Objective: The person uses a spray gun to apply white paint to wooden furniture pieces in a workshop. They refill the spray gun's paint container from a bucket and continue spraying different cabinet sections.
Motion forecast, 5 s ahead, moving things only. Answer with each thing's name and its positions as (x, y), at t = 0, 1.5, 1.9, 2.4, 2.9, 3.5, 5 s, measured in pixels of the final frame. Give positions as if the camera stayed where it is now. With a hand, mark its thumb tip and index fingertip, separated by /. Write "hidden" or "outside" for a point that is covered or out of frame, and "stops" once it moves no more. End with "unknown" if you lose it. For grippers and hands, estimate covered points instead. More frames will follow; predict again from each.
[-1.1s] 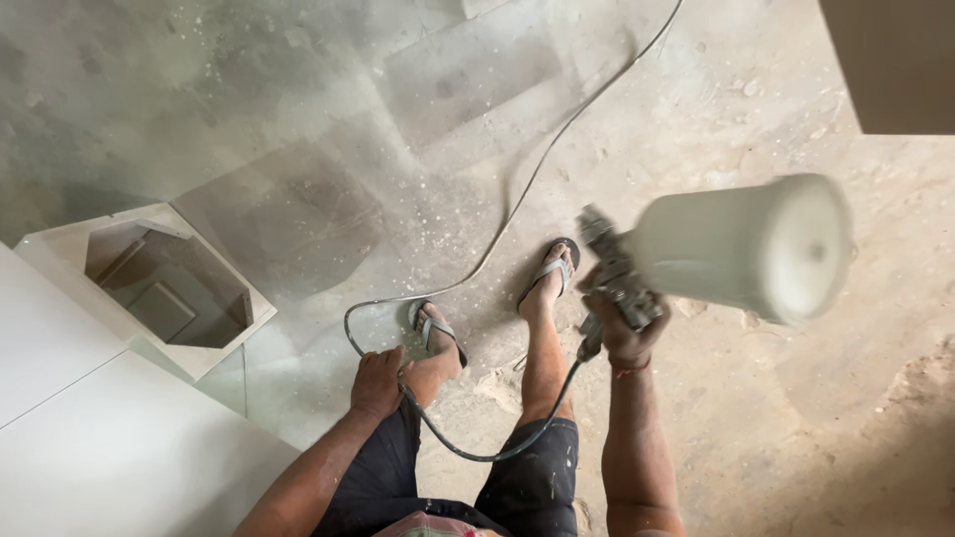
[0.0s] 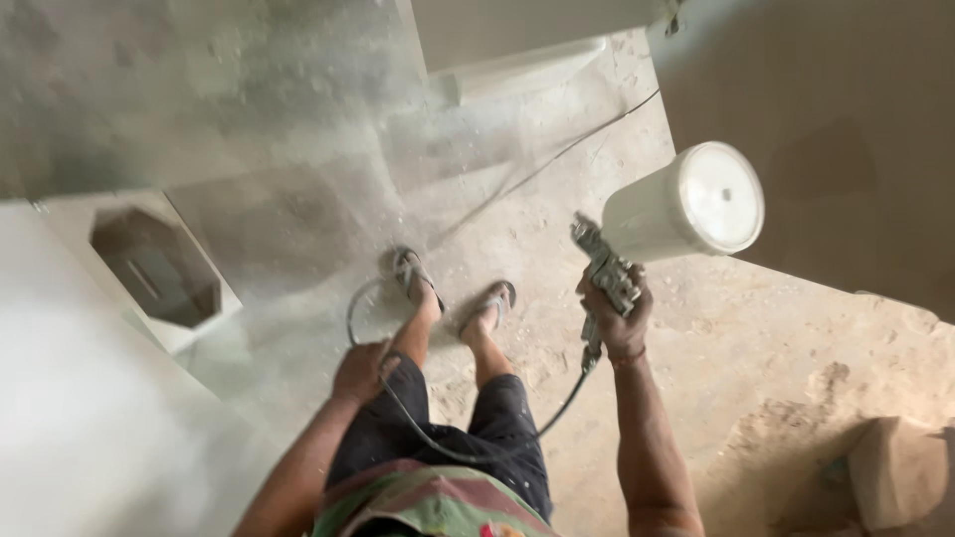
spray gun with white paint cup: (649, 239) (695, 115) (670, 84) (778, 180) (742, 146) (755, 160) (443, 129)
thin dark air hose: (366, 288) (372, 290) (395, 298) (377, 296) (393, 302) (398, 302) (250, 108)
left hand: (401, 357)/(391, 334) (392, 340)/(379, 319) (422, 345)/(409, 322) (402, 351)/(388, 325) (420, 360)/(408, 334) (425, 361)/(413, 333) (253, 172)/(255, 148)
right hand: (590, 282)/(598, 268) (613, 169)/(643, 147) (606, 158)/(625, 135) (685, 234)/(704, 193) (659, 223)/(663, 198) (670, 234)/(672, 209) (461, 177)/(534, 154)

